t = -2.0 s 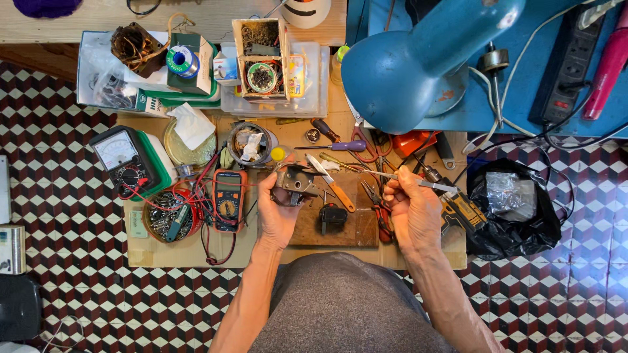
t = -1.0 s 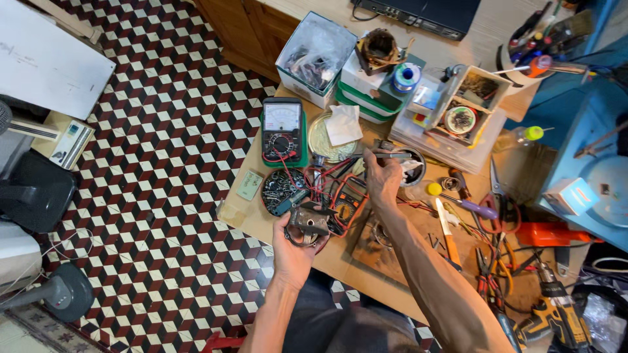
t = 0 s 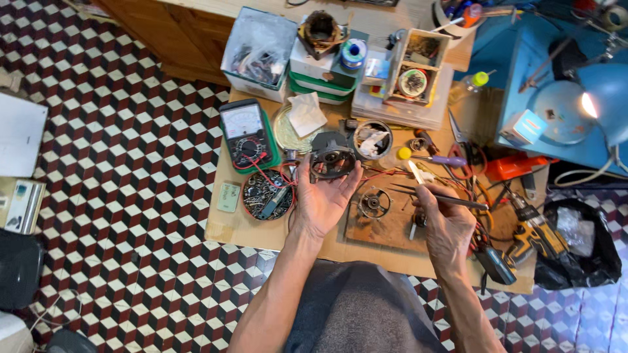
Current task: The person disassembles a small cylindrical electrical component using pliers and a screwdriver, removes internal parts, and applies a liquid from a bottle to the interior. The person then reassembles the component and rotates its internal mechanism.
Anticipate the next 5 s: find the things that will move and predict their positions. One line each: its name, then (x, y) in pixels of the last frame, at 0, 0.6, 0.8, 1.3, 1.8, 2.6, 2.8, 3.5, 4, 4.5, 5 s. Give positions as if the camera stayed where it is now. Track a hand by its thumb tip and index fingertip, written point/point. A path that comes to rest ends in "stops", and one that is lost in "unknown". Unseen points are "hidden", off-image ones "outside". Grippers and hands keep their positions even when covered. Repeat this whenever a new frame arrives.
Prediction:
metal motor end housing: (332, 160) (401, 185) (401, 209) (355, 265) (368, 226) (427, 200) (425, 189) (435, 169) stops
long metal tweezers: (442, 198) (510, 237) (521, 232) (460, 213) (479, 213) (507, 238) (507, 251) (489, 235) (502, 231) (523, 198) (508, 201)
small white tissue wad: (372, 142) (372, 142) (372, 142) (372, 142) (372, 142) (372, 142) (372, 142) (372, 142) (388, 128) (434, 162) (450, 196)
orange-handled knife: (420, 179) (420, 179) (420, 179) (420, 179) (420, 179) (420, 179) (433, 186) (428, 196) stops
left hand: (306, 157)/(336, 152) (373, 182)/(397, 178) (370, 205)/(386, 194) (323, 263)/(337, 252) (344, 215)/(353, 214) (425, 183)/(413, 195) (429, 182)/(394, 185) (380, 170)/(371, 156) (386, 128)/(382, 125) (434, 167)/(425, 165) (444, 201)/(435, 196)
right hand: (424, 193)/(422, 188) (486, 233)/(486, 222) (500, 230)/(499, 218) (460, 227)/(446, 217) (466, 215)/(461, 223) (503, 244)/(490, 242) (504, 244)/(492, 242) (490, 228)/(487, 228) (507, 228)/(501, 226) (527, 202)/(531, 190) (498, 209)/(483, 195)

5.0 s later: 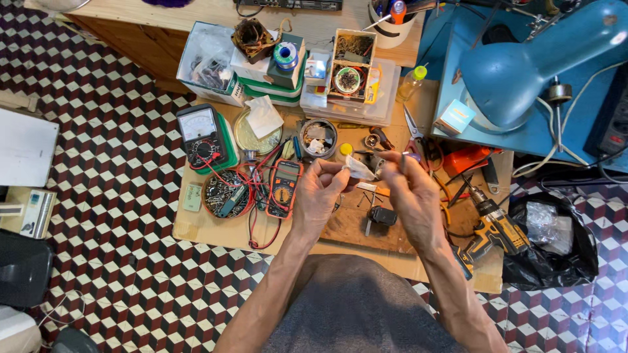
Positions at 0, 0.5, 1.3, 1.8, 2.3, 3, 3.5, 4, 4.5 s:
long metal tweezers: (401, 167) (408, 183) (409, 194) (437, 188) (417, 185) (417, 180) (427, 173) (429, 177) (443, 180)
small white tissue wad: (358, 169) (370, 174) (385, 177) (373, 157) (377, 151) (371, 154) (380, 149) (390, 152) (408, 152)
small clear plastic bottle: (344, 154) (344, 154) (344, 154) (344, 154) (344, 154) (344, 154) (344, 154) (360, 157) (430, 205)
yellow bottle cap: (345, 149) (345, 149) (345, 149) (345, 149) (345, 149) (345, 149) (345, 149) (362, 152) (440, 198)
left hand: (345, 171)/(342, 170) (356, 176)/(356, 168) (376, 180)/(381, 175) (365, 163)/(368, 159) (364, 156)/(372, 153) (372, 160)/(377, 158) (359, 150)/(353, 133) (365, 163)/(367, 140) (458, 212)/(451, 186)
right hand: (390, 174)/(383, 164) (387, 172)/(382, 174) (392, 175)/(385, 190) (426, 188)/(425, 180) (409, 188)/(409, 176) (427, 181)/(421, 174) (432, 170)/(427, 163) (433, 176)/(432, 168) (451, 186)/(452, 179)

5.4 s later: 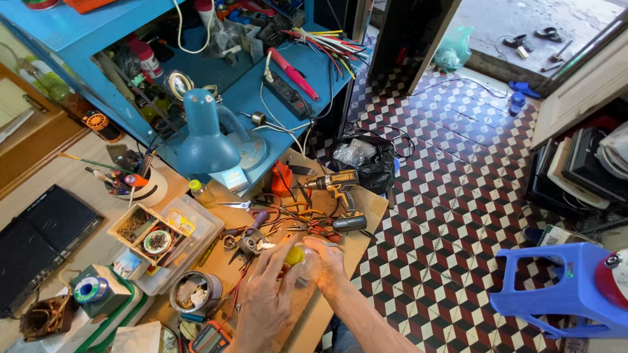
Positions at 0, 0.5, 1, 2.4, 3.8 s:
long metal tweezers: (312, 245) (322, 250) hidden (284, 262) (256, 288)
small white tissue wad: hidden hidden hidden (260, 282) (230, 314)
small clear plastic bottle: (302, 264) (309, 270) (304, 289) (269, 298) (269, 306)
yellow bottle cap: (293, 256) (301, 261) (280, 307) (224, 333) outside
left hand: (297, 268)/(291, 239) (308, 271)/(295, 241) (291, 318)/(280, 290) (236, 332)/(217, 313) outside/(202, 350)
right hand: (311, 242)/(305, 240) (317, 247)/(312, 246) (314, 268)/(307, 258) (284, 258)/(284, 254) (255, 284)/(255, 281)

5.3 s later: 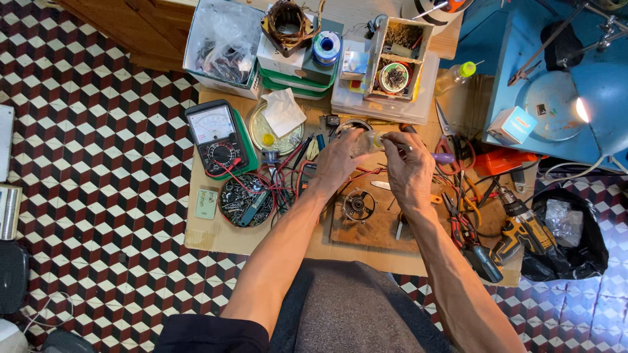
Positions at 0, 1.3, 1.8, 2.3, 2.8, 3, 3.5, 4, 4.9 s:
long metal tweezers: (400, 147) (400, 155) (400, 155) (418, 156) (415, 161) (412, 163) (414, 170) (411, 173) (423, 177)
small clear plastic bottle: (364, 144) (367, 148) (369, 150) (380, 154) (381, 154) (381, 155) (382, 157) (382, 157) (389, 157)
left hand: (370, 158)/(362, 130) (366, 163)/(362, 135) (368, 162)/(363, 135) (373, 166)/(366, 137) (373, 167)/(367, 134) (373, 167)/(368, 133) (371, 169)/(372, 133) (372, 170)/(371, 131) (378, 168)/(374, 126)
right hand: (386, 141)/(387, 137) (392, 158)/(396, 150) (390, 156)/(394, 150) (404, 160)/(406, 156) (405, 160)/(405, 158) (407, 165)/(408, 160) (407, 170)/(408, 164) (408, 170)/(405, 166) (432, 177)/(424, 172)

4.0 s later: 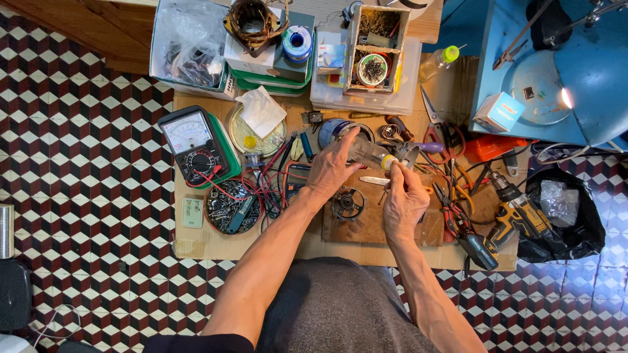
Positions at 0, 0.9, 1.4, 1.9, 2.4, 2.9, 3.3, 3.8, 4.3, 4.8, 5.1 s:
long metal tweezers: (398, 170) (412, 172) (421, 173) (420, 178) (415, 179) (407, 177) (409, 174) (399, 174) (405, 176) (395, 175) (391, 175)
small white tissue wad: hidden hidden hidden hidden hidden (396, 164) (392, 155) (381, 149) (374, 150) (365, 150) (359, 152)
small clear plastic bottle: (369, 153) (376, 154) (377, 152) (374, 152) (372, 152) (372, 153) (368, 148) (358, 144) (353, 144) (348, 145) (347, 147)
left hand: (361, 167)/(355, 127) (365, 164)/(358, 122) (365, 164)/(364, 134) (362, 163)/(364, 134) (357, 161)/(361, 133) (356, 162)/(360, 135) (355, 160)/(355, 130) (349, 158)/(346, 128) (345, 157)/(347, 126) (343, 158)/(348, 125) (354, 164)/(352, 123)
right hand: (396, 168)/(393, 163) (421, 172)/(413, 167) (441, 181)/(431, 176) (445, 191)/(437, 185) (429, 190)/(425, 180) (408, 181)/(410, 174) (413, 183)/(414, 176) (408, 186)/(402, 186) (419, 184)/(409, 183) (410, 181)/(402, 181) (404, 181)/(394, 180)

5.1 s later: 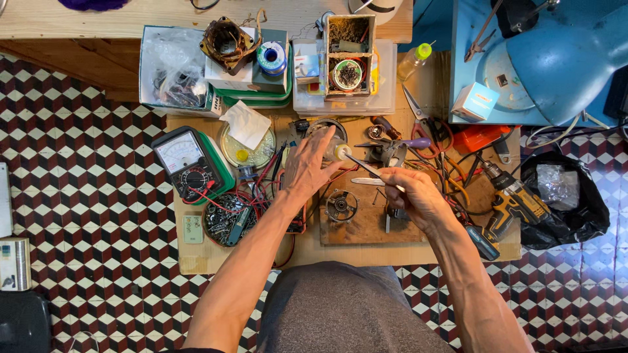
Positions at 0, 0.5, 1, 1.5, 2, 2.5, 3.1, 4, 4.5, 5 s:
long metal tweezers: (375, 172) (368, 174) (370, 181) (369, 164) (366, 164) (369, 161) (368, 152) (380, 156) (373, 158) (362, 165)
small white tissue wad: (342, 152) (347, 153) (346, 154) (351, 156) (353, 157) (353, 155) (351, 154) (355, 156) (351, 154) (347, 153)
right hand: (388, 176)/(378, 176) (377, 183)/(376, 187) (374, 181)/(365, 181) (381, 168)/(378, 164) (379, 171)/(378, 168) (378, 164)/(375, 159) (386, 154)/(386, 159) (395, 157)/(387, 155) (384, 160)/(378, 153) (370, 170)/(367, 166)

